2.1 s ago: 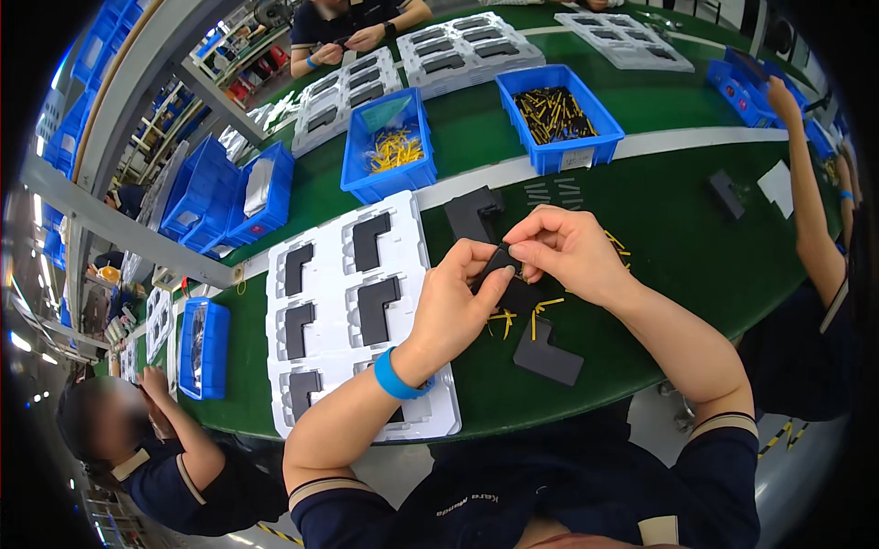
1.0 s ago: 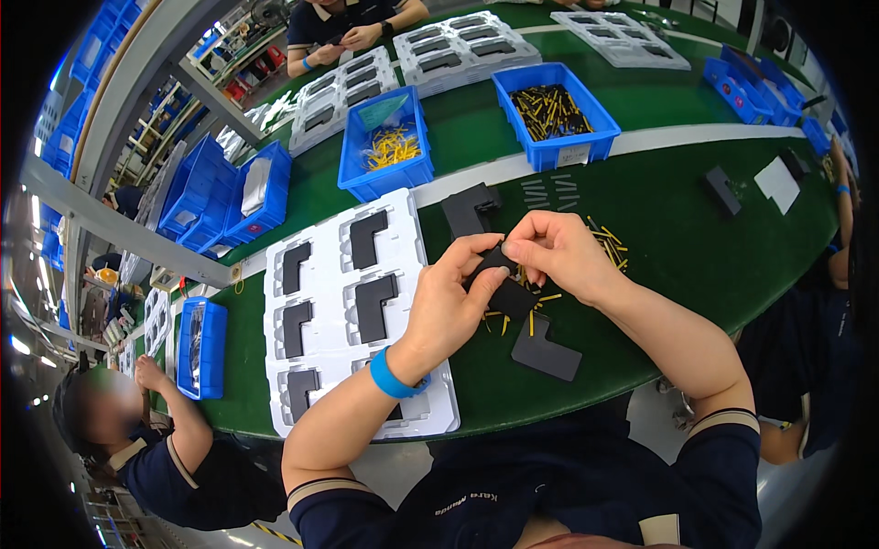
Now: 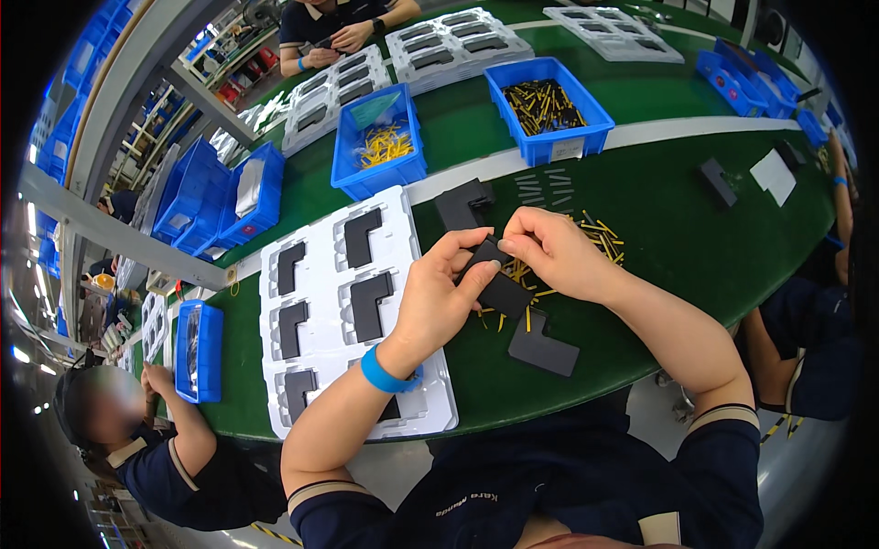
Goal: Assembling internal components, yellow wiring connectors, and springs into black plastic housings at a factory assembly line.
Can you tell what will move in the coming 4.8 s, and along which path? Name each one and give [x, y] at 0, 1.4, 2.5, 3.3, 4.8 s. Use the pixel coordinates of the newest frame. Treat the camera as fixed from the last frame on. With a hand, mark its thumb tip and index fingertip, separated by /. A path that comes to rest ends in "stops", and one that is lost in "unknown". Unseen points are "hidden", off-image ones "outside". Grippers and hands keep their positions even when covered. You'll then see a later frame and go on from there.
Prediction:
black L-shaped housing: [496, 280] [453, 229] [459, 208] stops
black strip with yellow backing: hidden hidden [512, 256] [507, 267] [523, 223]
left hand: [493, 265]/[487, 235] [436, 211]/[437, 182] [494, 271]/[493, 258] [495, 274]/[493, 271] [519, 355]/[533, 304]
right hand: [500, 240]/[512, 245] [562, 275]/[565, 260] [525, 259]/[521, 250] [526, 265]/[525, 260] [529, 228]/[519, 220]

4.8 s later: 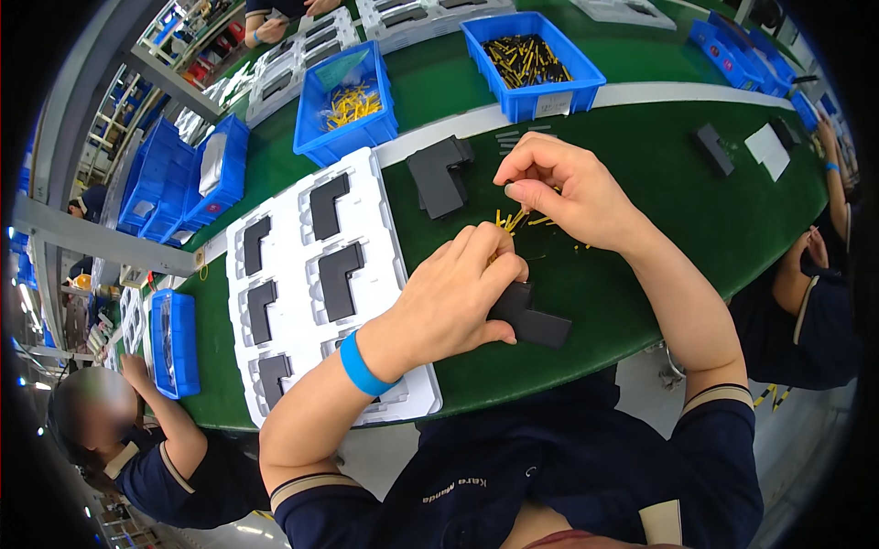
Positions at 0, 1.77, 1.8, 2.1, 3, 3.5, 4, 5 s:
black L-shaped housing: [529, 321] [479, 259] [479, 259] [476, 256] [470, 250] [476, 253] [468, 252] [481, 255]
black strip with yellow backing: [508, 184] [479, 210] [479, 210] [476, 204] hidden hidden hidden hidden
left hand: [506, 330]/[520, 275] [477, 239]/[471, 208] [477, 239]/[471, 208] [471, 229]/[469, 204] [468, 226]/[461, 200] [475, 233]/[465, 210] [458, 217]/[456, 188] [477, 234]/[468, 204]
right hand: [515, 190]/[504, 181] [484, 212]/[490, 218] [484, 212]/[491, 219] [486, 198]/[491, 215] [484, 201]/[489, 213] [481, 204]/[487, 215] [496, 207]/[485, 207] [487, 214]/[495, 218]

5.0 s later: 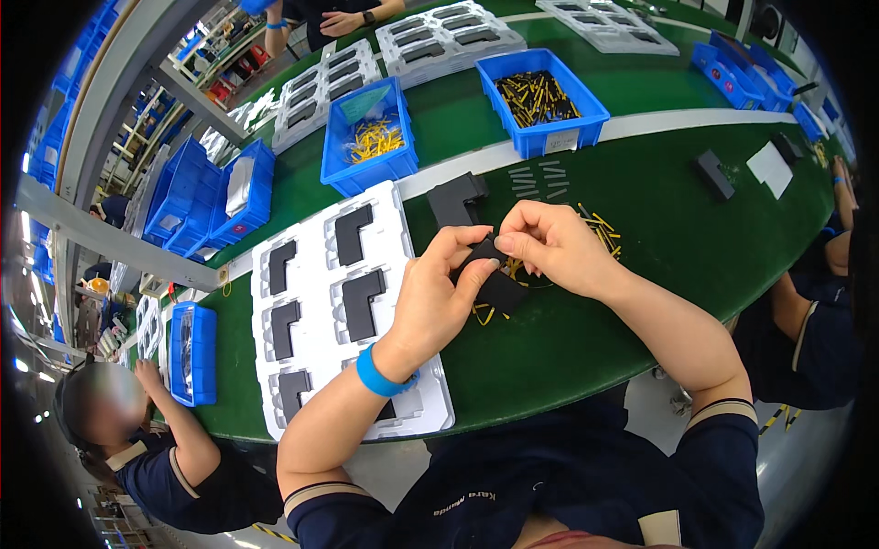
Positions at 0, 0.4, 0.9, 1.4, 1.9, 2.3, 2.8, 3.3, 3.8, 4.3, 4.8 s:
black L-shaped housing: [492, 279] [457, 232] [456, 202] [455, 207] [456, 216] [451, 204] [454, 213] [454, 198] stops
pile of black housings: [455, 202] [455, 202] [455, 202] [459, 212] [459, 220] [454, 209] [458, 217] [457, 202] stops
stack of black L-shaped housings: [713, 174] [713, 174] [713, 174] [713, 174] [713, 174] [713, 174] [713, 174] [713, 174] [713, 174] [713, 174] [706, 192]
black strip with yellow backing: hidden hidden hidden hidden [539, 244] [534, 244] [532, 229] [527, 244] [513, 245] hidden hidden
left hand: [490, 261]/[482, 234] [438, 212]/[443, 188] [443, 185]/[432, 166] [477, 235]/[452, 172] [480, 251]/[460, 188] [475, 243]/[456, 171] [475, 240]/[464, 181] [479, 239]/[470, 183] [491, 253]/[494, 241] [473, 249]/[476, 251] [495, 260]/[497, 259]
right hand: [499, 243]/[506, 247] [557, 243]/[556, 234] [554, 244]/[559, 241] [553, 234]/[552, 231] [551, 238]/[544, 232] [547, 236]/[545, 231] [540, 228]/[526, 223] [526, 223]/[516, 223] [521, 253]/[514, 223] [639, 121]/[637, 107] [704, 175]/[703, 174]

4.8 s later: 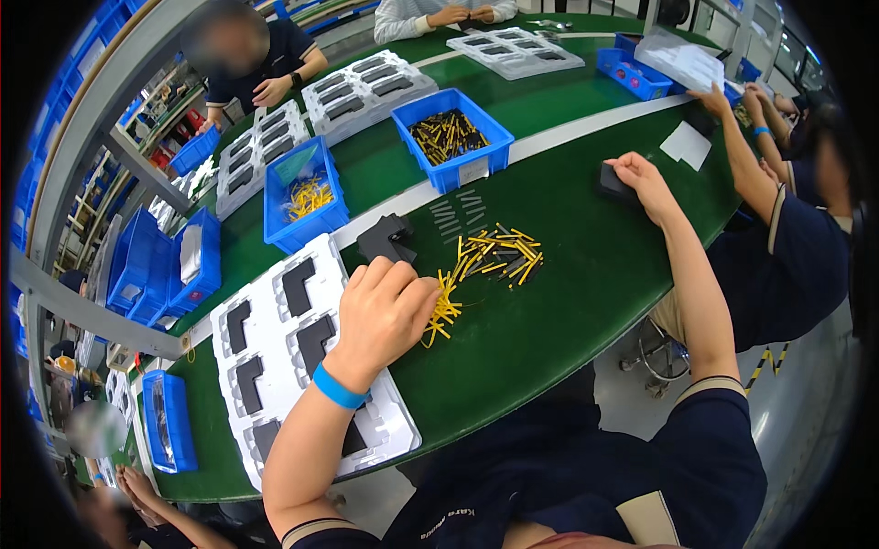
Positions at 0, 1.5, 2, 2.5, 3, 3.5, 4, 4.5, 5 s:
stack of black L-shaped housings: [618, 184] [491, 360] stops
black L-shaped housing: hidden [438, 297] [428, 288] [430, 289] [430, 292] [423, 290] [423, 290] [375, 248] [377, 237]
black strip with yellow backing: hidden [437, 220] [422, 253] hidden hidden hidden hidden hidden hidden
left hand: [427, 288]/[427, 286] [435, 288]/[429, 272] [424, 275]/[411, 266] [428, 277]/[413, 267] [429, 279]/[418, 256] [415, 270]/[410, 247] [417, 271]/[412, 244] [364, 219]/[356, 213] [419, 278]/[417, 273]
right hand: [616, 170]/[615, 170] [443, 223]/[440, 222] [429, 251]/[425, 252] [429, 254]/[426, 254] [427, 259]/[434, 264] [428, 242]/[434, 262] [429, 248]/[437, 258] [474, 267]/[473, 260] [470, 258]/[471, 258]

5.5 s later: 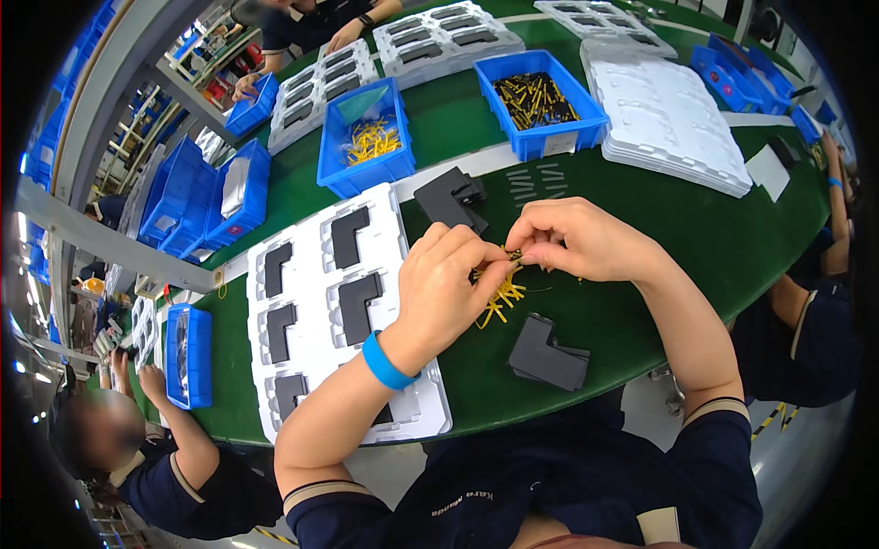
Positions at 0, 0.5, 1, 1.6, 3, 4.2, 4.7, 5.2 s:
stack of white plastic trays: [663, 117] [663, 117] [663, 117] [663, 117] [663, 117] [711, 101] [636, 97] [557, 61]
left hand: [499, 263]/[496, 258] [494, 255]/[487, 255] [497, 250]/[491, 253] [498, 255]/[501, 248] [506, 268]/[497, 272] [724, 273]/[672, 161] [597, 99]/[587, 92] [497, 30]/[464, 57]
right hand: [531, 253]/[522, 249] [527, 248]/[530, 242] [515, 251]/[506, 243] [527, 258]/[526, 244] [656, 122]/[647, 114] outside [634, 31]/[654, 41] [660, 79]/[663, 93]

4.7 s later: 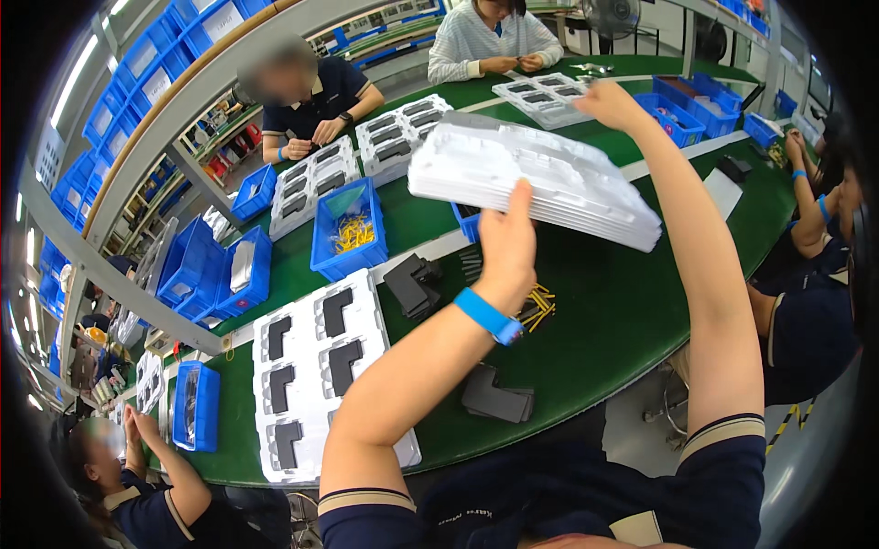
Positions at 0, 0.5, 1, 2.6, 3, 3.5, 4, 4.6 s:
black L-shaped housing: [493, 397] [493, 397] [493, 397] [493, 397] [493, 397] [493, 397] [493, 397] [443, 339]
stack of white plastic trays: [536, 176] [494, 150] [532, 167] [486, 183] stops
white plastic tray: hidden hidden hidden [304, 382] [327, 385] [330, 384] [327, 367] [327, 367]
left hand: [515, 182]/[514, 175] [449, 127]/[427, 152] [463, 127]/[459, 135] [250, 419]/[235, 395] [271, 401]/[248, 371] [270, 393]/[245, 366] [468, 417]/[483, 355] [436, 326]/[437, 319]
right hand: [561, 104]/[583, 107] [598, 139]/[606, 151] [590, 168]/[595, 175] [516, 195]/[509, 178] [494, 202]/[487, 190] [492, 237]/[484, 225] [456, 283]/[451, 277] [457, 296]/[449, 289]

